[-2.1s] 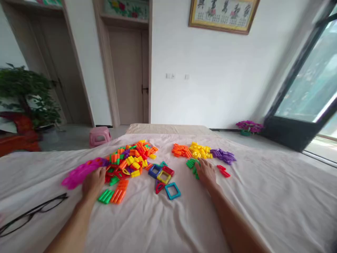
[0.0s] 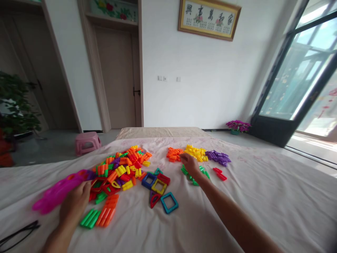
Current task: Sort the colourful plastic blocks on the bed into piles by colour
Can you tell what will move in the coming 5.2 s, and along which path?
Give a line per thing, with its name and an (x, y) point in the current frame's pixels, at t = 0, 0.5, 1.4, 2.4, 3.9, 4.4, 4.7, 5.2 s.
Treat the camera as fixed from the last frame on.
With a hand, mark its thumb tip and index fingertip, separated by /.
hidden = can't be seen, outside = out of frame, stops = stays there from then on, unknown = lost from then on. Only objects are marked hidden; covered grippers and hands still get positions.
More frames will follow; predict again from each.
small yellow block: (138, 173) (138, 173) (135, 178) (186, 148) (188, 151) hidden hidden hidden
right hand: (182, 160)/(179, 157) (136, 175)/(142, 171) (131, 185)/(135, 179) (183, 153)/(179, 150) (189, 157)/(186, 151) (184, 158)/(181, 157) (176, 159)/(171, 155) (142, 175)/(143, 174)

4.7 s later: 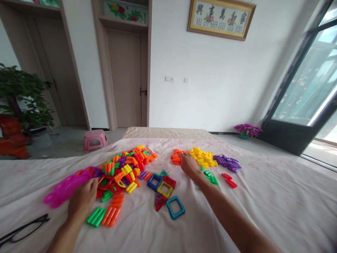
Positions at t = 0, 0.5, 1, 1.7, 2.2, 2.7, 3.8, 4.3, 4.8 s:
pink plastic paw-shaped tray: (68, 187) (68, 187) (68, 187) (68, 187) (68, 187) (68, 187) (105, 151) (126, 154) (133, 143)
heap of mixed colourful blocks: (124, 171) (124, 171) (124, 171) (126, 169) (133, 173) (134, 170) (132, 176) stops
small orange block: (148, 176) (147, 177) (162, 162) (181, 168) stops
left hand: (96, 180)/(99, 181) (96, 179)/(99, 180) (96, 179)/(98, 180) (107, 183)/(106, 176) (112, 169)/(117, 167) (122, 166)/(122, 160) (97, 152)/(96, 153) (118, 157)/(119, 157) (130, 146)/(128, 146)
right hand: (183, 161)/(178, 157) (148, 176)/(149, 174) (164, 163)/(164, 161) (151, 178)/(150, 176) (163, 165)/(161, 165) (161, 167)/(158, 168) (163, 170)/(159, 170) stops

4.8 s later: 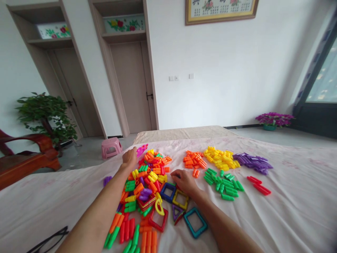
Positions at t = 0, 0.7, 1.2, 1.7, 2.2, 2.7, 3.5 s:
pink plastic paw-shaped tray: (141, 150) (147, 162) (169, 157) (155, 169) (111, 168) (86, 184) (86, 184)
heap of mixed colourful blocks: (145, 183) (145, 184) (153, 184) (142, 197) (132, 202) stops
red ribbed block: hidden hidden hidden (176, 196) (176, 196) (173, 193) (163, 191)
orange ribbed block: hidden hidden hidden (168, 196) (168, 196) (168, 196) (154, 187)
left hand: (139, 153)/(137, 152) (140, 160)/(141, 161) (163, 158)/(167, 157) (148, 167)/(154, 169) (102, 175)/(105, 171) (110, 191)/(112, 184) (152, 194)/(153, 196)
right hand: (175, 177)/(171, 177) (176, 178)/(171, 178) (178, 174)/(174, 174) (172, 174)/(171, 178) (168, 177)/(164, 182) (168, 201)/(170, 191) (158, 205)/(160, 191)

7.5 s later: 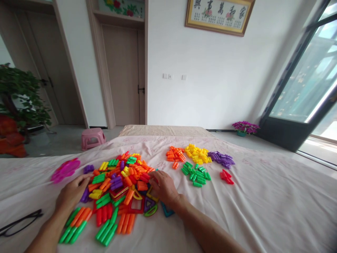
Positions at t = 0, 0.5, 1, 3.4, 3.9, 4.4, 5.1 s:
small orange block: (152, 171) (148, 171) (172, 157) hidden hidden hidden hidden
small orange block: hidden hidden hidden (152, 170) (152, 170) (151, 170) (175, 155)
right hand: (150, 181)/(148, 179) (146, 178)/(148, 182) (173, 156)/(172, 161) (176, 170)/(173, 172) (155, 172)/(152, 165) (152, 172)/(153, 171) (171, 154)/(171, 154)

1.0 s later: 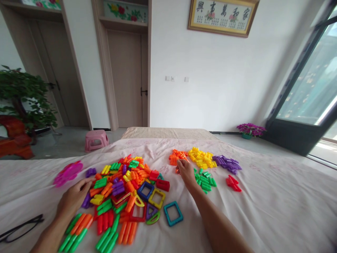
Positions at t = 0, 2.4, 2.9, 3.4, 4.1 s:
small orange block: hidden (154, 174) (154, 174) (153, 175) (178, 159)
right hand: (177, 160)/(175, 165) (179, 175)/(177, 177) (157, 177)/(155, 170) (155, 177)/(155, 176) (174, 158)/(174, 158)

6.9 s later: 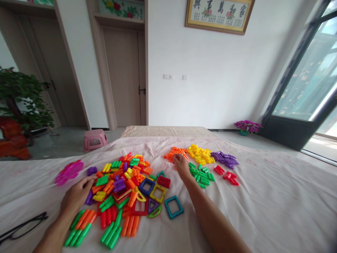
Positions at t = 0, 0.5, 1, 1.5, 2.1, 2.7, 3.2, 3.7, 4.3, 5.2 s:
orange ribbed block: hidden (138, 179) (139, 177) (147, 171) (179, 157) hidden hidden hidden hidden hidden
small orange block: hidden hidden hidden hidden hidden (137, 169) (149, 166) (179, 154) hidden hidden
small orange block: hidden hidden hidden hidden hidden hidden hidden (148, 171) (147, 170) (169, 154)
right hand: (174, 158)/(172, 157) (165, 164)/(161, 162) (138, 184)/(139, 175) (150, 175)/(147, 169) (179, 159)/(177, 153) (139, 183)/(133, 174) (152, 170)/(148, 164) (178, 157)/(178, 150) (149, 173)/(148, 167) (170, 158)/(172, 151)

